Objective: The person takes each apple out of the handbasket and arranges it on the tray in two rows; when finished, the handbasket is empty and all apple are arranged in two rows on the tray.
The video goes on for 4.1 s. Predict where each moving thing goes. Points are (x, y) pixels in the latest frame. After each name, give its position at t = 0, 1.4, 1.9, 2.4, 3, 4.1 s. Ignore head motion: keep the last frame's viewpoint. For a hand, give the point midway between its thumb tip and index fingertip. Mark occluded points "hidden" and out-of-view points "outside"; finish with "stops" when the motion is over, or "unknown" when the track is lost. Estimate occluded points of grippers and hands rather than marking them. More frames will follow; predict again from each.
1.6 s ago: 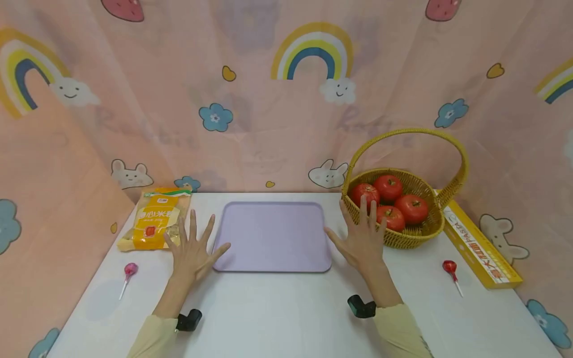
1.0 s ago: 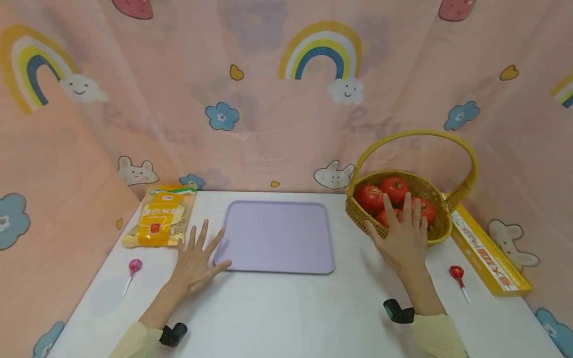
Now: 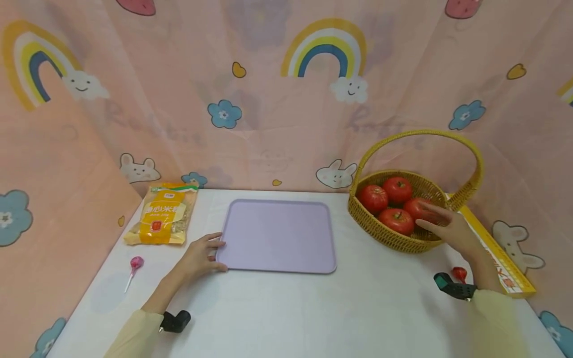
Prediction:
right hand: (425, 210) (403, 218) (406, 217) (411, 216) (415, 211) (409, 206)

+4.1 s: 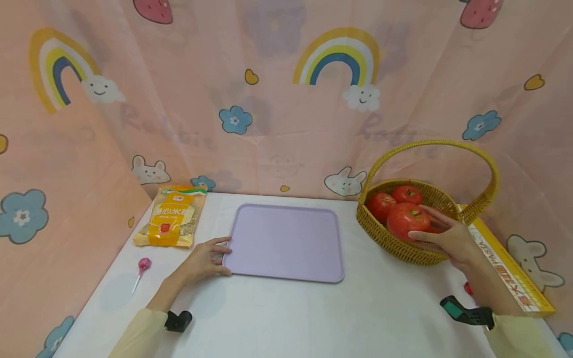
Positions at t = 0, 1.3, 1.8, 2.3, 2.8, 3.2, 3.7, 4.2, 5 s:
red apple: (408, 222) (334, 220) (317, 219) (297, 216) (277, 215) (268, 212) stops
right hand: (420, 216) (347, 217) (328, 216) (309, 211) (288, 209) (279, 207) (278, 206) (278, 206) (301, 203)

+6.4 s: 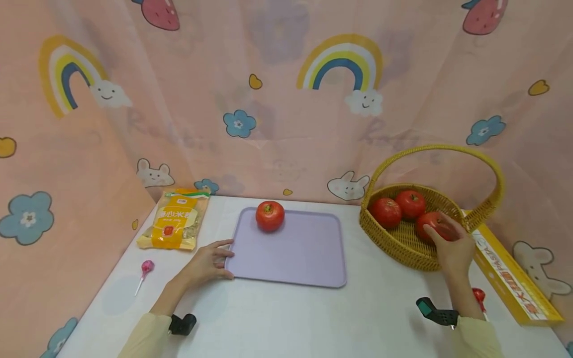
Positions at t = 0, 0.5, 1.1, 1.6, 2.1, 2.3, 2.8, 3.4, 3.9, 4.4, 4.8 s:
red apple: (433, 228) (435, 228) (432, 228) (431, 227) (431, 227) (430, 228) (430, 227) (431, 226) (431, 227) (425, 226) (417, 226)
right hand: (440, 217) (452, 221) (449, 224) (443, 221) (440, 220) (439, 220) (438, 220) (439, 218) (441, 220) (435, 220) (427, 218)

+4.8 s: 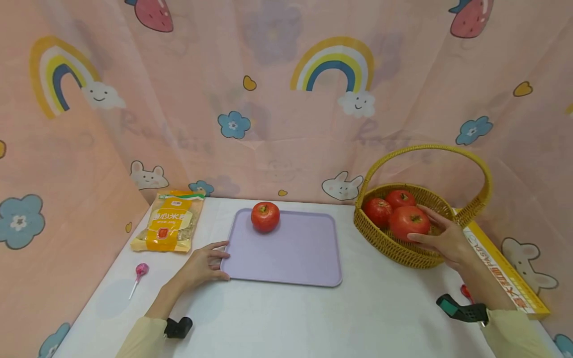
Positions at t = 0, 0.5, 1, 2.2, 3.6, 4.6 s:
red apple: (409, 224) (390, 223) (366, 223) (316, 226) (306, 217) (306, 217)
right hand: (419, 217) (401, 216) (378, 217) (325, 223) (317, 212) (333, 207)

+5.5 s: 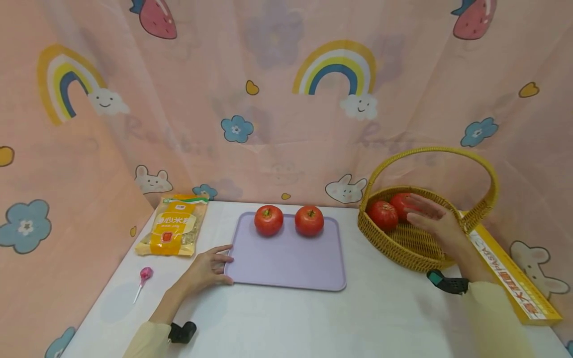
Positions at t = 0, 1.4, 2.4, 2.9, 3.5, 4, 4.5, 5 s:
red apple: (406, 207) (406, 207) (403, 205) (411, 217) (412, 218) (412, 216) (414, 219) (416, 222)
right hand: (416, 205) (422, 204) (412, 200) (421, 211) (420, 212) (422, 211) (424, 211) (427, 215)

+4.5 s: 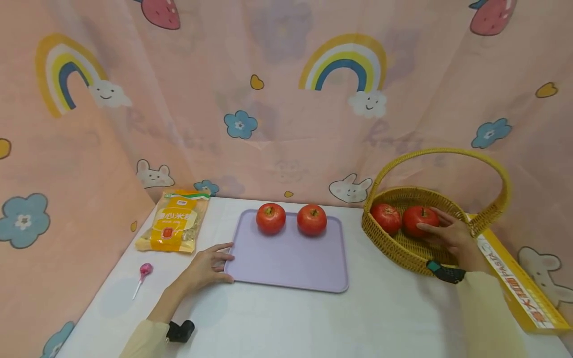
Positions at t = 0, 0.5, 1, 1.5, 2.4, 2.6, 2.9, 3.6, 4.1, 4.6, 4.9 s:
red apple: (420, 221) (422, 224) (424, 226) (423, 228) (360, 243) (341, 248) (318, 252) (283, 257) (270, 259) stops
right hand: (430, 213) (433, 217) (436, 220) (435, 221) (374, 237) (355, 241) (332, 244) (295, 249) (281, 252) stops

